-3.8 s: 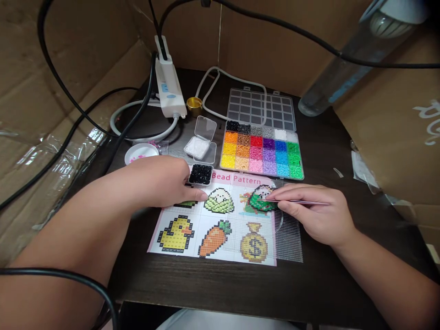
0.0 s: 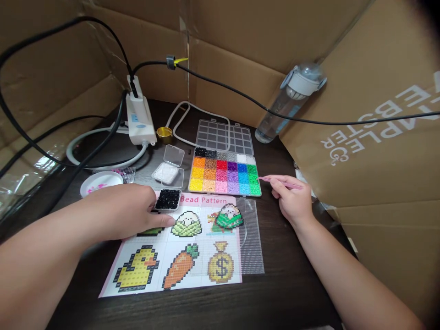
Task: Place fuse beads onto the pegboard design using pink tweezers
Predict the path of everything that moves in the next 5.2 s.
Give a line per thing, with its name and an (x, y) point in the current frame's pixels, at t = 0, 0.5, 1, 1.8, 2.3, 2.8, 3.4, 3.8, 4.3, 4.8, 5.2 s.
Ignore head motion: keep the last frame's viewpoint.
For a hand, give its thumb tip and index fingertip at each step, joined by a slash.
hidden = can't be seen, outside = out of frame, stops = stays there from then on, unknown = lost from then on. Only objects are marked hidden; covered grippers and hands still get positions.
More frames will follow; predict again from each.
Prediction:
pink tweezers: (280, 182) (281, 181) (265, 211) (255, 220) (254, 220) (254, 220) (285, 185) (279, 184) stops
right hand: (266, 179)/(264, 178) (267, 178)/(264, 179) (245, 207)/(244, 210) (232, 220)/(231, 224) (233, 220)/(231, 224) (234, 219)/(231, 222) (268, 183)/(266, 184) (263, 183)/(261, 182) stops

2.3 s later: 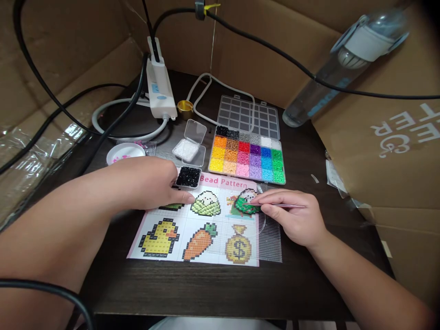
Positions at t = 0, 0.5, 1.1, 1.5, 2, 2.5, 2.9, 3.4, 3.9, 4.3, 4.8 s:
pink tweezers: (277, 205) (277, 206) (315, 172) (307, 171) (307, 171) (307, 171) (307, 171) (307, 172) (316, 177) (282, 206) (280, 207)
left hand: (194, 201)/(168, 199) (189, 199)/(164, 199) (185, 196)/(161, 198) (185, 196)/(162, 198) (186, 197)/(162, 196) (186, 197)/(163, 198) (187, 196)/(165, 195) (188, 195)/(164, 197) (186, 197)/(166, 197) (190, 199)/(166, 202) (191, 202)/(166, 201)
right hand: (253, 203)/(251, 207) (254, 203)/(251, 205) (294, 169)/(290, 170) (287, 169)/(285, 168) (287, 165)/(285, 168) (288, 166)/(286, 167) (288, 166)/(285, 167) (288, 165)/(286, 168) (293, 170)/(290, 174) (256, 202)/(256, 208) (256, 203)/(255, 211)

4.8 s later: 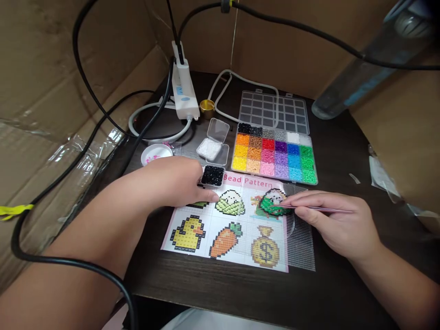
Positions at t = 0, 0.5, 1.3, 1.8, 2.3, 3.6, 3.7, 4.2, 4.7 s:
pink tweezers: (315, 208) (314, 207) (315, 207) (315, 207) (314, 207) (347, 167) (346, 167) (353, 166) (319, 205)
left hand: (215, 198)/(191, 197) (215, 199)/(191, 197) (220, 198)/(191, 197) (222, 197)/(193, 198) (222, 198)/(193, 198) (217, 196)/(188, 191) (217, 196)/(189, 191) (208, 192)/(188, 192) (210, 193)/(188, 195)
right hand: (285, 203)/(284, 211) (285, 202)/(283, 209) (287, 204)/(285, 208) (283, 204)/(283, 209) (283, 202)/(284, 209) (323, 164)/(319, 162) (323, 164)/(318, 163) (330, 159)/(325, 161) (286, 202)/(286, 206)

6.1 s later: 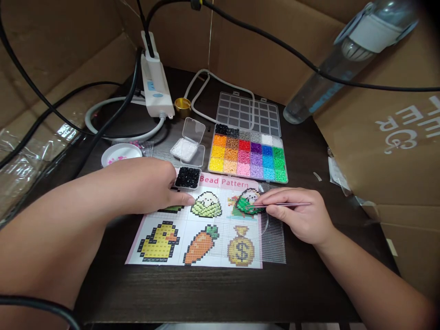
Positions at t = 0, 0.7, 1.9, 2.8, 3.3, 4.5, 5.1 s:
left hand: (188, 198)/(163, 200) (189, 197)/(162, 199) (191, 200)/(165, 201) (185, 198)/(161, 200) (193, 199)/(164, 203) (197, 202)/(168, 202) (199, 203)/(169, 203)

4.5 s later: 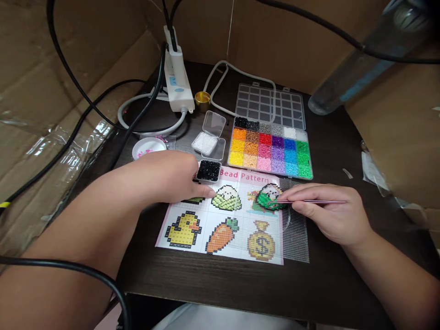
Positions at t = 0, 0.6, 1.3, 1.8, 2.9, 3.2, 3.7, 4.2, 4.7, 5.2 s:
pink tweezers: (309, 202) (310, 201) (308, 201) (307, 202) (309, 201) (309, 201) (309, 201) (309, 200) (310, 198) (349, 163)
left hand: (216, 194)/(188, 193) (218, 194)/(189, 193) (216, 194)/(188, 194) (217, 194)/(188, 193) (218, 195)/(189, 194) (221, 195)/(189, 193) (221, 195)/(189, 193) (219, 195)/(189, 193) (220, 196)/(190, 194) (204, 189)/(181, 189)
right hand: (280, 202)/(280, 203) (279, 201)/(280, 203) (279, 200)/(280, 202) (280, 201)/(280, 200) (278, 201)/(279, 202) (279, 201)/(278, 202) (277, 202)/(278, 201) (278, 201)/(279, 202) (282, 201)/(283, 200) (325, 158)/(324, 157)

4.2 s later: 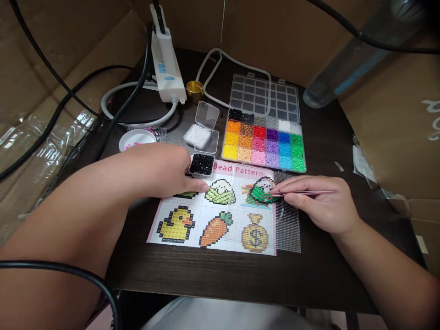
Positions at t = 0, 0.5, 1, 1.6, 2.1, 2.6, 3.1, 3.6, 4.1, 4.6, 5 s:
pink tweezers: (301, 192) (303, 191) (340, 156) (332, 154) (331, 155) (334, 154) (333, 155) (348, 168) (314, 184) (306, 187) (307, 186)
left hand: (213, 190)/(181, 188) (213, 190)/(183, 189) (198, 184)/(172, 184) (197, 185)/(172, 184) (199, 184)/(173, 185) (200, 186)/(175, 182) (197, 182)/(172, 184) stops
right hand: (271, 194)/(272, 195) (275, 194)/(276, 194) (318, 151)/(317, 150) (310, 151)/(305, 149) (310, 152)/(305, 150) (311, 150)/(308, 148) (312, 150)/(306, 149) (316, 160)/(310, 167) (283, 182)/(282, 187) (278, 186)/(276, 188) (279, 186)/(277, 188)

